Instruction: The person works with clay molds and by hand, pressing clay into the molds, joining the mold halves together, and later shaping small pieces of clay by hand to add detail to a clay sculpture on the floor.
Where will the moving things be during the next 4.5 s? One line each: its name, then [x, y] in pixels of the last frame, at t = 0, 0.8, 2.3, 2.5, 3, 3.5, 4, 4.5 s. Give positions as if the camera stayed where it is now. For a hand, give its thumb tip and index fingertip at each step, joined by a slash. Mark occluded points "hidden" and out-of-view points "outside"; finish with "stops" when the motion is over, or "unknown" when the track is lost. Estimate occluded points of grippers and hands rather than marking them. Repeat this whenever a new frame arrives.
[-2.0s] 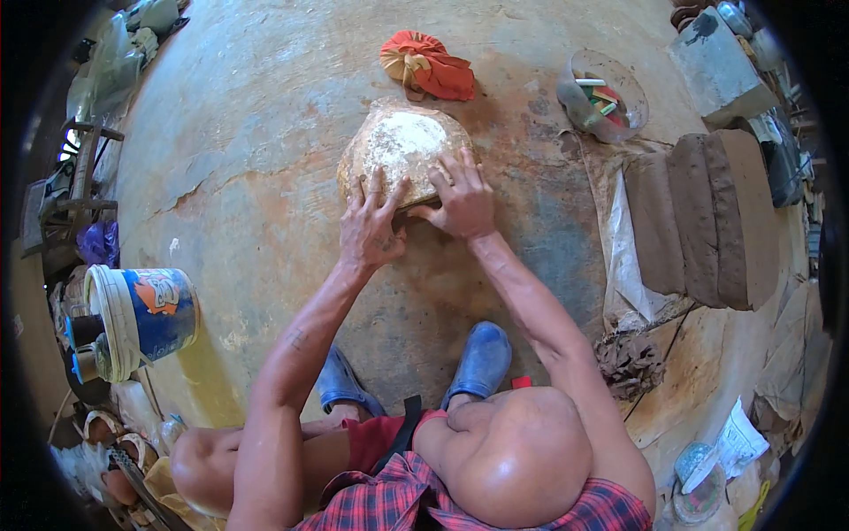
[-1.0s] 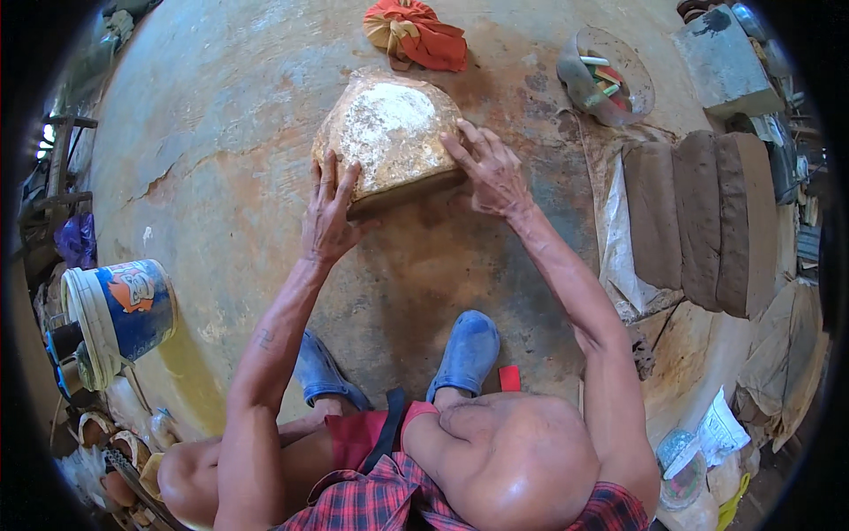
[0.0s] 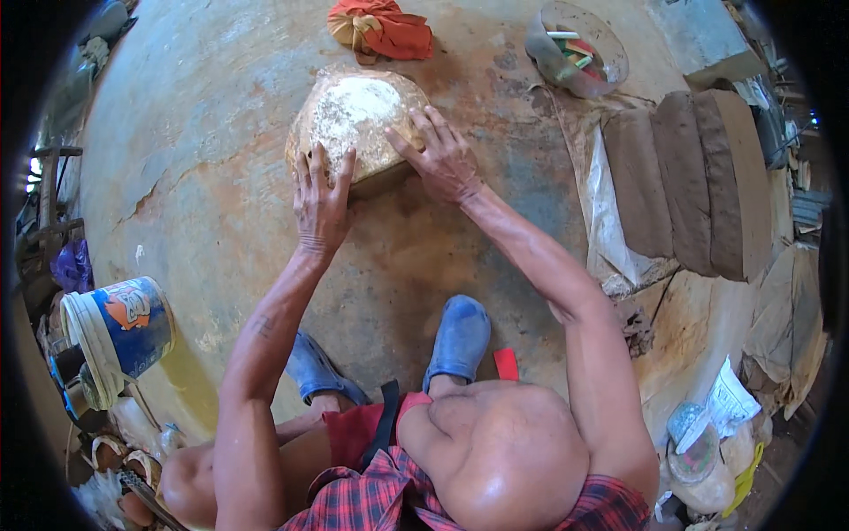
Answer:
left hand: [353, 205]/[349, 152] [360, 199]/[360, 148] [351, 199]/[364, 140] [343, 211]/[337, 145] [341, 209]/[333, 149] stops
right hand: [409, 152]/[382, 132] [393, 164]/[370, 144] [381, 166]/[370, 146] [382, 171]/[367, 146] [424, 157]/[393, 131] [429, 166]/[404, 125] [423, 171]/[401, 123] [413, 173]/[405, 121]

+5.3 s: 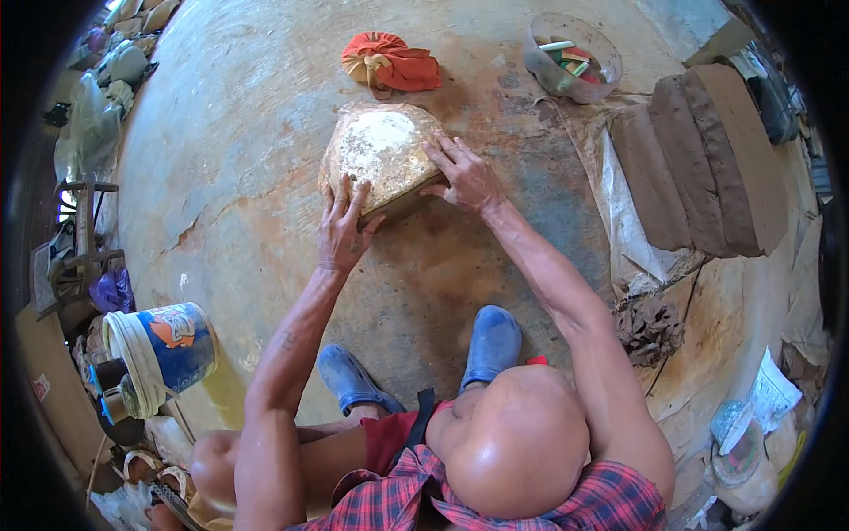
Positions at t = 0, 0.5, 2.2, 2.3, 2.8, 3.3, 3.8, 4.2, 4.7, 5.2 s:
small scrap of dark clay: hidden hidden hidden hidden hidden [443, 216] [430, 203] [431, 204] [427, 233] [427, 217]
left hand: [383, 219]/[365, 181] [389, 214]/[365, 179] [377, 153]/[363, 134] [377, 152]/[363, 134] [378, 151]/[365, 133] [380, 151]/[366, 134] [384, 151]/[367, 132] stops
right hand: [421, 196]/[422, 142] [411, 206]/[425, 140] [453, 172]/[456, 166] [451, 181]/[455, 174] [433, 190]/[445, 166] [431, 214]/[437, 200] [428, 205]/[435, 184] [423, 211]/[436, 190] [416, 239]/[425, 220] [415, 216]/[427, 208]

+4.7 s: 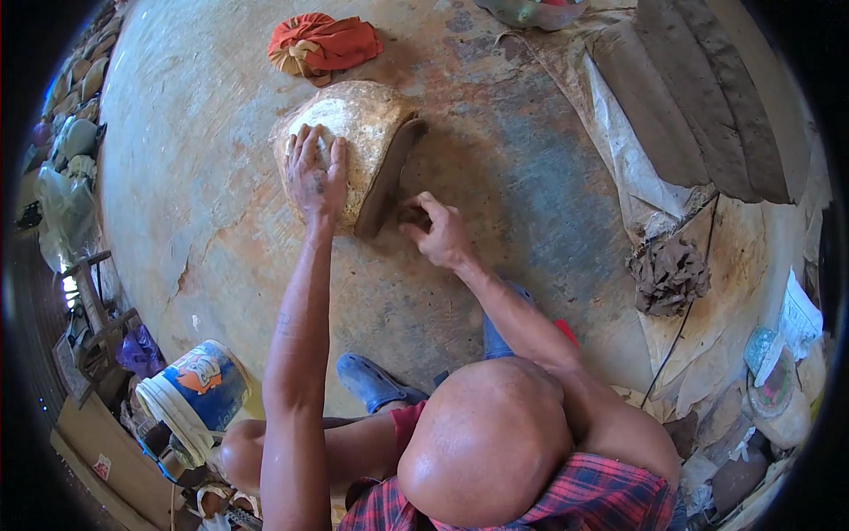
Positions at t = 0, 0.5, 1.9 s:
small scrap of dark clay: [414, 215] [410, 197] [403, 235]
right hand: [403, 225]/[408, 202] [396, 200]/[409, 186] [386, 244]/[391, 221]

